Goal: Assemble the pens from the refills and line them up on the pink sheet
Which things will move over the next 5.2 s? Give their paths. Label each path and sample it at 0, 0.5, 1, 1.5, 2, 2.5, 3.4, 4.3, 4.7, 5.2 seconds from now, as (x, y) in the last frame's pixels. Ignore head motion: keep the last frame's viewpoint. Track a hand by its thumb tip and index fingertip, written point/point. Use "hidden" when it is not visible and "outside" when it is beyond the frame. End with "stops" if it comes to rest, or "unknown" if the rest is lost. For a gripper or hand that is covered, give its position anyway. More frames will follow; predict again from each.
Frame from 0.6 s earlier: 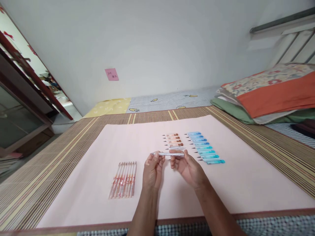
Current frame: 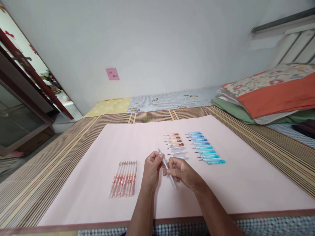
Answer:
grey-white gel pen: (167, 168) (150, 176) (140, 179) (139, 179) (138, 179) stops
left hand: (164, 154)/(163, 159) (114, 153)/(115, 152) (108, 158)/(108, 156) (110, 158)/(111, 157) (113, 158)/(113, 156) (114, 157)/(113, 156) (114, 157)/(113, 156) (114, 157)/(113, 156) (113, 156)/(113, 155) (127, 150)/(128, 149)
right hand: (166, 171)/(171, 170) (146, 179)/(152, 174) (144, 182)/(142, 177) (145, 184)/(137, 175) (139, 194)/(136, 178) (137, 198)/(135, 180) (133, 198)/(136, 187) (133, 198)/(135, 187) (144, 182)/(141, 176) (185, 159)/(178, 156)

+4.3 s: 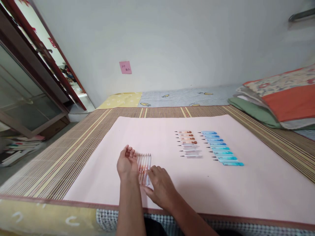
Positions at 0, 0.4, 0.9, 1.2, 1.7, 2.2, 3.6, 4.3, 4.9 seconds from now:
translucent pen front barrel: (192, 155) (192, 155) (192, 155) (193, 158) (195, 157) (179, 147) (173, 146) (180, 149) (180, 149)
white pen refill: (190, 156) (190, 156) (190, 156) (191, 159) (192, 160) (192, 160) (195, 149) stops
grey pen rear barrel: (196, 157) (196, 157) (196, 157) (198, 161) (207, 162) stops
left hand: (128, 147)/(127, 147) (127, 146)/(127, 145) (142, 142)/(142, 141) (150, 142)/(151, 141) (167, 145)/(166, 147) (174, 148)/(173, 151) (168, 148)/(168, 149) (174, 150)/(174, 149) (175, 149)/(173, 148)
right hand: (144, 187)/(147, 177) (156, 173)/(153, 168) (197, 156)/(190, 153) (198, 160)/(192, 157) (199, 160)/(193, 158) (195, 151)/(191, 148) (203, 155)/(204, 156) (212, 144)/(208, 144) (210, 144)/(207, 144)

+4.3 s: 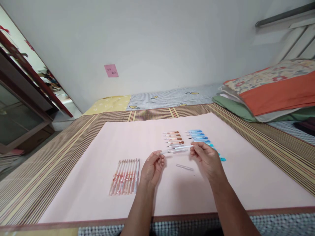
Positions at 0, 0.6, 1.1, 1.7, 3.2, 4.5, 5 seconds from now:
translucent pen front barrel: (163, 153) (162, 153) (163, 154) (166, 155) (162, 151) (170, 156) (171, 154)
white pen refill: (180, 148) (180, 149) (173, 151) (175, 152) (169, 146) (176, 153) hidden
grey pen rear barrel: (185, 167) (185, 167) (185, 167) (185, 167) (190, 151) (190, 151) (188, 150)
left hand: (160, 153)/(160, 152) (161, 152)/(160, 152) (166, 155)/(164, 152) (169, 155)/(167, 157) (160, 152)/(158, 154) (167, 153)/(165, 160) (168, 156)/(166, 149)
right hand: (194, 144)/(192, 145) (193, 145)/(191, 144) (184, 148)/(179, 147) (184, 146)/(179, 148) (186, 151)/(187, 150) (186, 150)/(184, 150) (182, 149)/(183, 152)

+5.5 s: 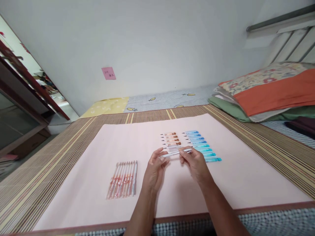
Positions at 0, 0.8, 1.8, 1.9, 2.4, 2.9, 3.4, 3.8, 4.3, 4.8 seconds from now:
translucent pen front barrel: (168, 155) (168, 155) (169, 157) (169, 157) (167, 157) (164, 154) (165, 155) (165, 154) (164, 155) (158, 157)
grey pen rear barrel: (184, 151) (183, 151) (184, 150) (184, 151) (183, 151) (179, 150) (179, 152) (180, 151) (182, 158) (164, 175)
left hand: (164, 156)/(163, 151) (165, 156)/(165, 157) (170, 157)/(169, 160) (171, 158)/(169, 160) (168, 158)/(167, 159) (162, 155)/(162, 159) (163, 156)/(162, 159) (163, 155)/(162, 159) (163, 155)/(163, 157) (154, 153)/(155, 154)
right hand: (180, 150)/(180, 152) (179, 149)/(179, 152) (175, 151)/(177, 160) (175, 152)/(177, 160) (174, 152)/(176, 162) (187, 145)/(173, 151) (187, 145)/(174, 151) (187, 145)/(174, 151) (188, 147)/(175, 155) (160, 167)/(160, 169)

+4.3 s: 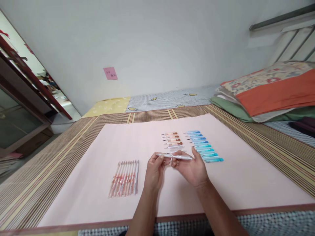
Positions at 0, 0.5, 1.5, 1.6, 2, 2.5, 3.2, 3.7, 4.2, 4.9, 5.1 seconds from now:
translucent pen front barrel: (165, 155) (159, 157) (142, 170) (141, 170) stops
grey pen rear barrel: (183, 158) (165, 175) (141, 186) (140, 187) stops
grey pen rear barrel: hidden (179, 154) (179, 154) (179, 154) (179, 154) (179, 154) (179, 154) (179, 154) (176, 155) (178, 159) (177, 161)
left hand: (164, 154)/(164, 156) (156, 152)/(157, 154) (113, 156)/(113, 156) (113, 156)/(113, 155) (114, 156)/(114, 155) (115, 156)/(114, 155) (117, 155)/(116, 155) (121, 154)/(120, 153) (128, 152)/(128, 151) (141, 150)/(142, 151) (148, 151)/(148, 152)
right hand: (190, 147)/(177, 154) (161, 167)/(161, 168) (142, 188)/(141, 171) (142, 194)/(139, 174) (140, 198)/(136, 178) (141, 196)/(136, 177) (141, 194)/(137, 179) (149, 177)/(146, 170) (181, 154)/(174, 152) (183, 155)/(178, 154) (183, 157)/(179, 157)

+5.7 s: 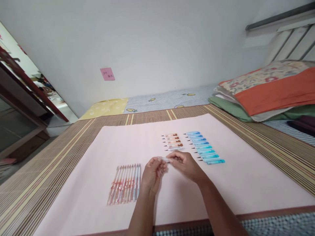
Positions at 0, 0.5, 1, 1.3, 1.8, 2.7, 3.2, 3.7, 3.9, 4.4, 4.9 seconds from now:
translucent pen front barrel: (165, 159) (154, 154) (154, 155) (154, 155) (155, 155) (159, 155) (161, 155) (162, 156) (163, 156) (162, 154) (155, 153)
white pen refill: (176, 162) (177, 162) (177, 162) (177, 161) (172, 160) (173, 150) (170, 152) (171, 152) (170, 153) (168, 149) (160, 146)
left hand: (163, 157)/(162, 160) (152, 156)/(151, 157) (151, 156)/(150, 157) (151, 156)/(151, 157) (152, 156)/(151, 157) (154, 156)/(154, 158) (160, 157)/(157, 155) (163, 158)/(159, 155) (163, 158)/(160, 155) (159, 156)/(158, 157) (153, 156)/(154, 156)
right hand: (169, 160)/(167, 159) (184, 153)/(181, 153) (188, 160)/(184, 160) (188, 160)/(187, 163) (181, 161)/(180, 163) (184, 145)/(182, 146) (179, 148)/(175, 147) (179, 147)/(174, 148) (176, 147)/(172, 149) (180, 147)/(175, 143) (184, 167)/(185, 166)

